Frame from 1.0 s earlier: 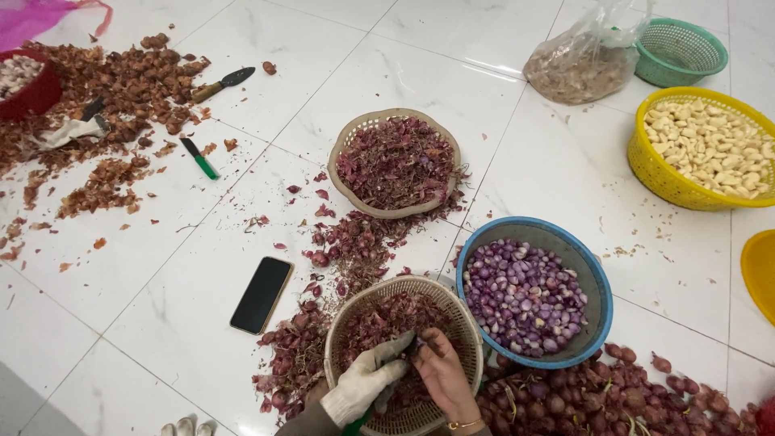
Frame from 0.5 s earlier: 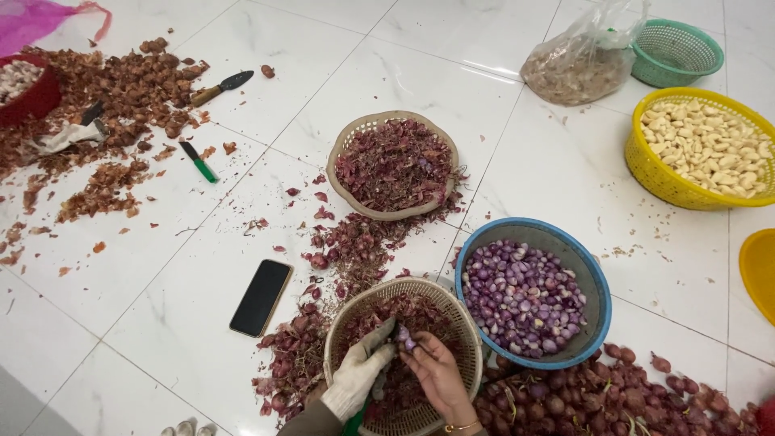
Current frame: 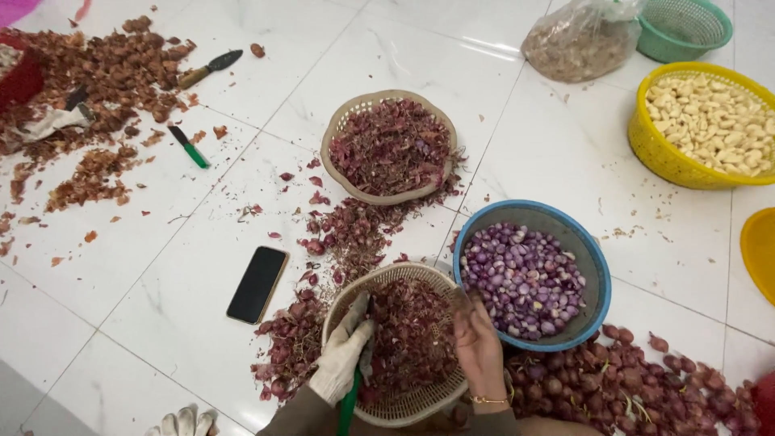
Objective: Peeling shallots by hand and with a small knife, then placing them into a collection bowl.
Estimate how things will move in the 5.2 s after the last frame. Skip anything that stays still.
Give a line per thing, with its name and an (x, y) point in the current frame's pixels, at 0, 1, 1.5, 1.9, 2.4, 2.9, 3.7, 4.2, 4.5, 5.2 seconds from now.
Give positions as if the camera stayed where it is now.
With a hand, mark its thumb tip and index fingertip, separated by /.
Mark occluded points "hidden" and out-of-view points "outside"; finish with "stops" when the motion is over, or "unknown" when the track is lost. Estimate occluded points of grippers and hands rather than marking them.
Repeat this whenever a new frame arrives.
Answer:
small green-handled knife: (357, 369) (371, 382) (375, 380) (372, 379) (361, 372) (370, 380) stops
small purple shallot: hidden (420, 334) (412, 336) (403, 335) (402, 333) (405, 333) (406, 336) (410, 335) stops
left hand: (371, 330)/(364, 297) (397, 359)/(410, 328) (399, 364)/(412, 324) (395, 347)/(399, 334) (385, 340)/(382, 305) (393, 346)/(401, 330) (395, 345)/(404, 328) (398, 360)/(408, 323) (400, 360)/(406, 324) (397, 354)/(408, 325)
right hand: (465, 313)/(462, 289) (418, 342)/(418, 323) (416, 335)/(420, 332) (409, 339)/(406, 327) (407, 339)/(403, 321) (408, 343)/(408, 331) (406, 344)/(405, 334) (417, 334)/(415, 326) stops

